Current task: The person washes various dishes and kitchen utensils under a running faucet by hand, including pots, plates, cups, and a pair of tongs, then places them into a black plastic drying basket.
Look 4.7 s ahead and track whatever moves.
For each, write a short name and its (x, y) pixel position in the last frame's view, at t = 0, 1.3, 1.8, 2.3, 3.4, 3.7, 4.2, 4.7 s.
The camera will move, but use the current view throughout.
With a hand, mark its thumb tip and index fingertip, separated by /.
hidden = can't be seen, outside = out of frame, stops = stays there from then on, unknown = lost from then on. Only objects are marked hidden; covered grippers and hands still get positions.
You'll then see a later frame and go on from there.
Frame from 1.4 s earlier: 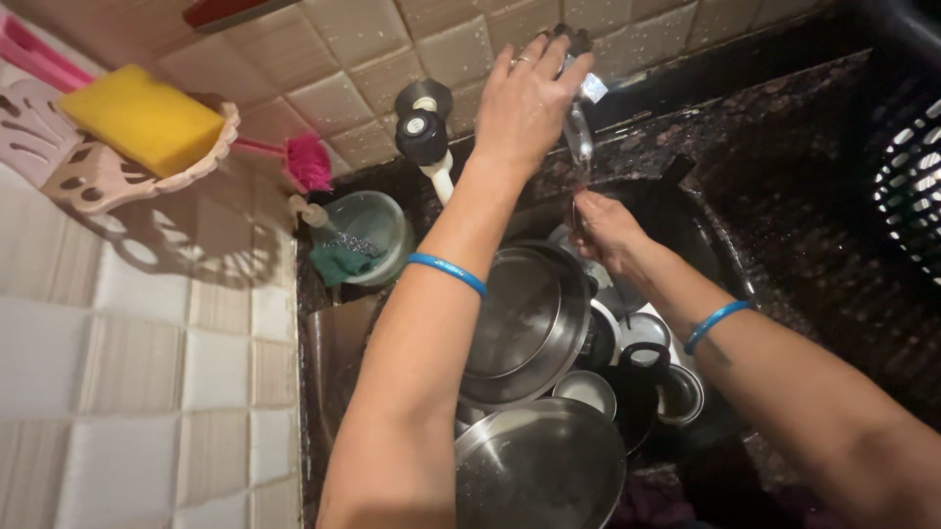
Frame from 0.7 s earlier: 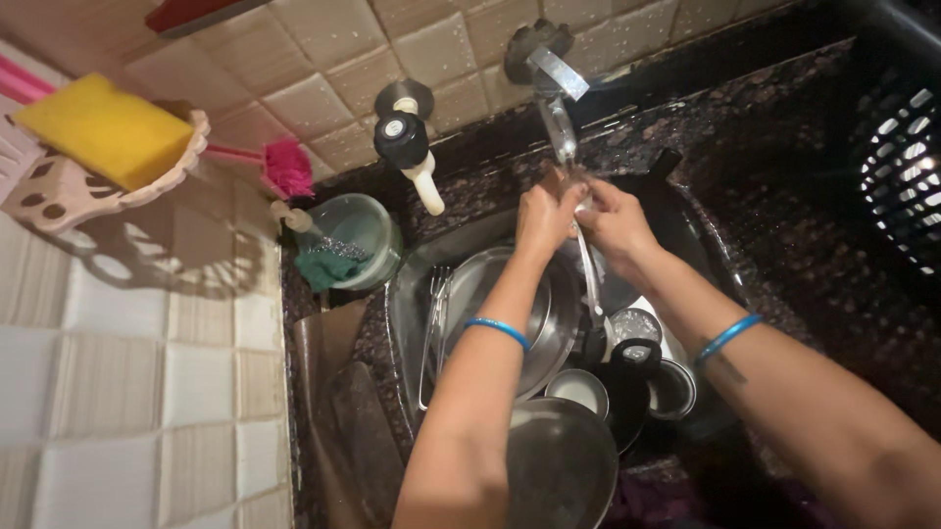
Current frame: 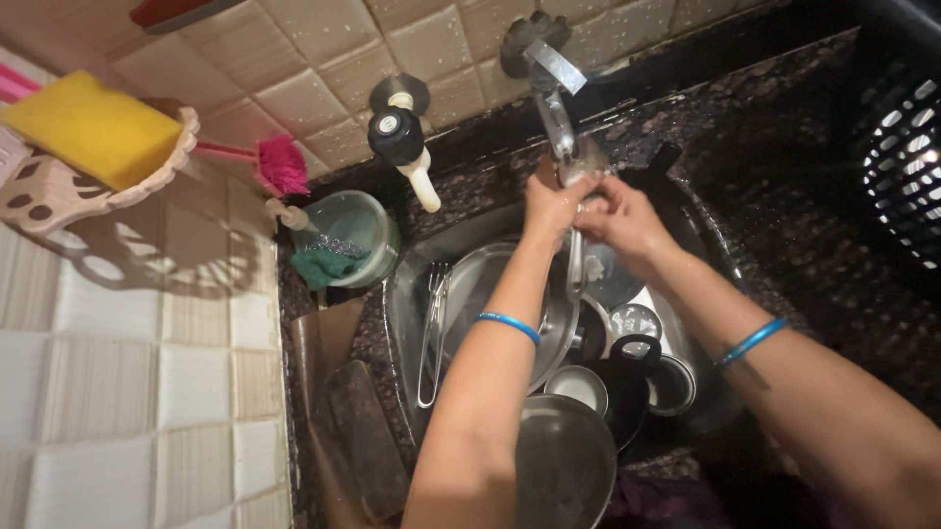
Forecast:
long steel ladle: (576, 235) (571, 205) (598, 188) (723, 135) outside outside hidden hidden
steel wire tongs: (434, 334) (434, 334) (434, 334) (434, 334) (434, 334) (434, 334) (436, 305) (437, 285)
left hand: (590, 168)/(577, 154) (593, 224)/(570, 176) (546, 242)/(543, 236) (580, 181)/(585, 168) outside outside (557, 202)/(551, 194) (452, 303)/(449, 297)
right hand: (573, 221)/(574, 184) (565, 203)/(550, 126) (665, 134)/(659, 113) (911, 102)/(875, 62) outside outside (795, 263)/(711, 244) (523, 204)/(509, 198)

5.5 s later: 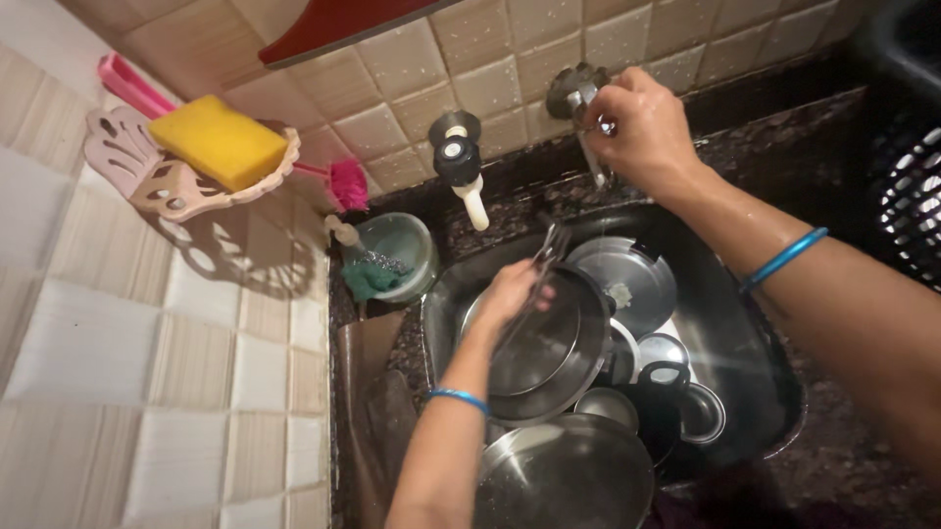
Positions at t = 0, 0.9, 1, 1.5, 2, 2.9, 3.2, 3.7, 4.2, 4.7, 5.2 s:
chrome faucet lever handle: (598, 112) (607, 99) (607, 99) (607, 99) (607, 99) (607, 99) (607, 99) (607, 99) (600, 97) (608, 88) (608, 88)
steel wire tongs: (538, 273) (582, 246) (582, 243) (594, 230) (625, 185) (610, 200) (670, 177) (557, 233) (571, 245) (564, 271) (623, 211)
left hand: (536, 268)/(549, 272) (575, 241)/(581, 256) (579, 242)/(584, 257) (606, 246)/(590, 239) (623, 184)/(623, 181) (575, 204)/(578, 223) (637, 169)/(590, 177) (529, 224)/(534, 252) (554, 231)/(547, 258) (551, 254)/(543, 278) (577, 195)/(592, 189)
right hand: (586, 129)/(589, 117) (577, 182)/(578, 192) (578, 176)/(580, 188) (594, 181)/(595, 190) (652, 149)/(651, 159) (670, 154)/(656, 162) (749, 135)/(725, 143) (614, 187)/(598, 192) (623, 107)/(615, 43) (618, 232)/(608, 193) (626, 249)/(631, 111)

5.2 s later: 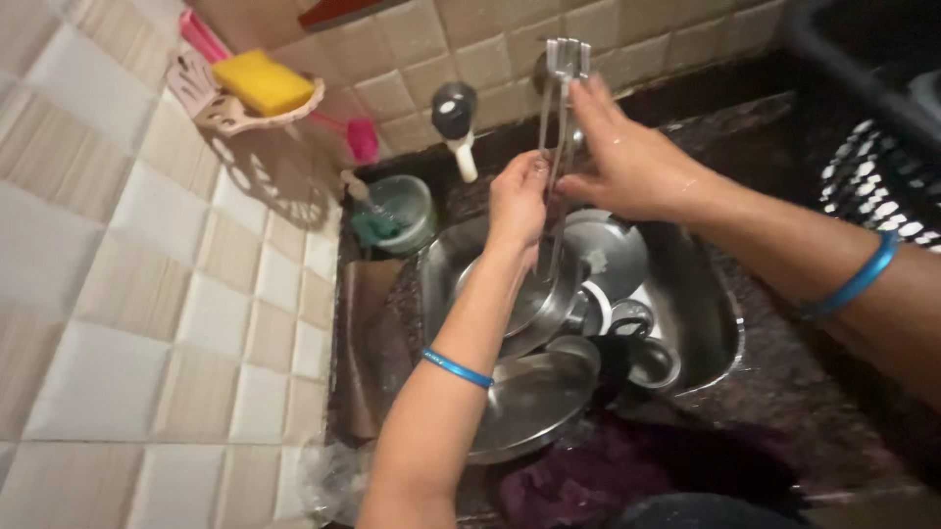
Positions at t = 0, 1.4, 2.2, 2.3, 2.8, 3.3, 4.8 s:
steel wire tongs: (556, 154) outside hidden hidden hidden hidden hidden
small rimmed steel plate: (515, 297) (515, 297) (515, 297) (515, 297) (514, 284) (519, 296) (563, 238)
left hand: (542, 160)/(555, 156) (916, 285)/(897, 273) (925, 18)/outside (790, 42)/(786, 36) (550, 285)/(542, 278) (508, 276)/(505, 276) (486, 211)/(510, 231)
right hand: (565, 192)/(574, 83) outside (939, 37)/(921, 16) (825, 66)/(811, 56) (591, 290)/(580, 271) (615, 233)/(603, 204) (622, 223)/(634, 192)

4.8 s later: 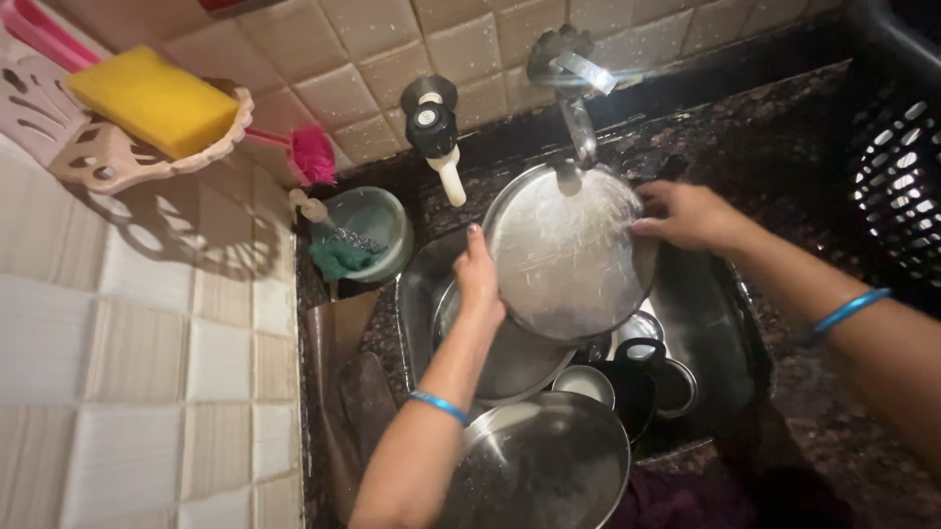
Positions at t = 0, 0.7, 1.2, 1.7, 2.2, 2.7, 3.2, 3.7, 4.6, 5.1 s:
small rimmed steel plate: (568, 253) (565, 264) (561, 234) (572, 273) (622, 232) (618, 219) (604, 247) (616, 239) (576, 237) (576, 229)
left hand: (472, 225)/(501, 243) (491, 258)/(511, 265) (478, 248)/(487, 237) (531, 243)/(491, 192) (530, 226)/(536, 202) (522, 219)/(527, 202) (522, 229)/(523, 210) (545, 254)/(535, 226) (476, 231)/(493, 229) (468, 247)/(495, 239)
right hand: (634, 229)/(642, 189) (636, 275)/(643, 270) (666, 287)/(638, 263) (642, 299)/(623, 262) (575, 250)/(576, 186) (549, 281)/(529, 234) (605, 232)/(613, 177) (672, 301)/(658, 292) (665, 199)/(628, 211) (658, 112)/(669, 81)

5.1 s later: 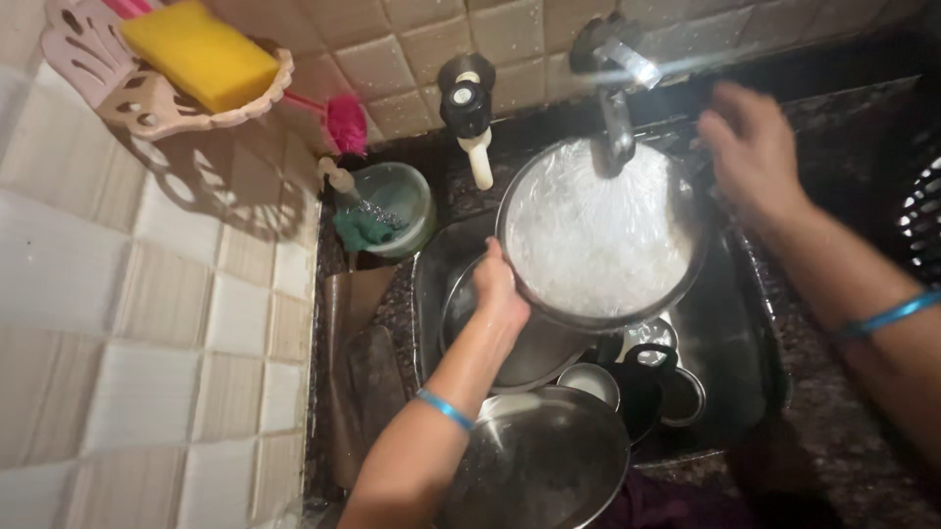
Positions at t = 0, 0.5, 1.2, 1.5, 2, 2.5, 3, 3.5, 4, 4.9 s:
chrome faucet lever handle: (629, 62) (616, 66) (638, 79) stops
small rimmed steel plate: (603, 232) (586, 277) (581, 213) (649, 193) (787, 160) outside outside outside outside hidden
left hand: (491, 239)/(519, 234) (480, 253)/(512, 244) (434, 214)/(470, 210) (468, 196)/(504, 216) (539, 151)/(569, 176) outside outside outside outside (656, 146)/(671, 98)
right hand: (703, 120)/(717, 90) (619, 133)/(631, 30) (688, 185)/(676, 139) (778, 183)/(808, 89) outside unknown

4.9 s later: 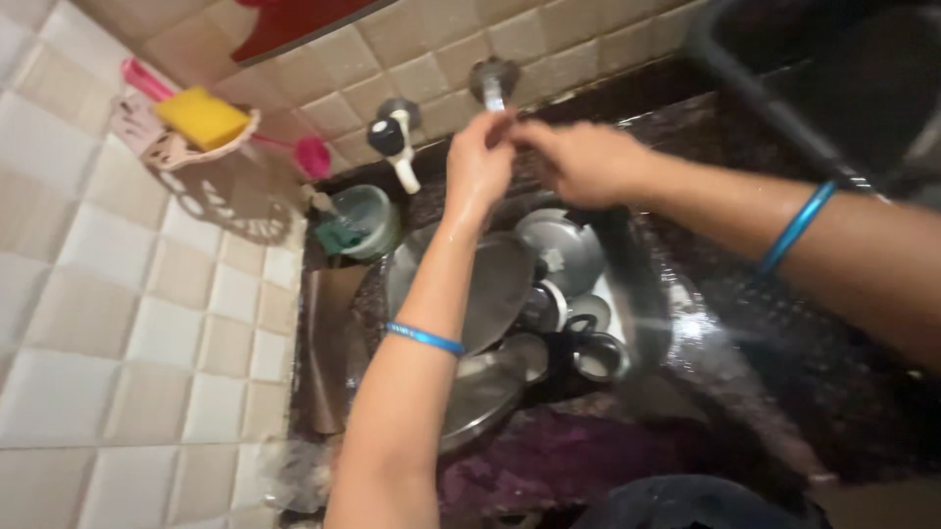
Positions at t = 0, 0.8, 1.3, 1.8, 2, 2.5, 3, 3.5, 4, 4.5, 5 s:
large rimmed steel plate: (468, 400) (463, 284) (491, 251) (536, 278) (559, 258) (550, 255) (536, 231) (528, 231) (548, 250) (506, 246) (552, 259)
left hand: (505, 143)/(510, 109) (455, 238)/(458, 228) (418, 201)/(433, 206) (454, 242)/(471, 247) (461, 244)/(479, 248) (457, 247)/(477, 248) (458, 253)/(476, 250) (457, 261)/(479, 253) (472, 271)/(490, 261) (434, 278)/(457, 270) (474, 286)/(498, 288)
right hand: (553, 179)/(523, 138) (524, 307)/(511, 302) (564, 281)/(571, 249) (581, 218)/(599, 199) (540, 154)/(560, 108) (520, 111)/(526, 100) (517, 272)/(519, 224) (506, 322)/(498, 264) (482, 301)/(458, 267) (574, 234)/(597, 208) (589, 244)/(627, 204)

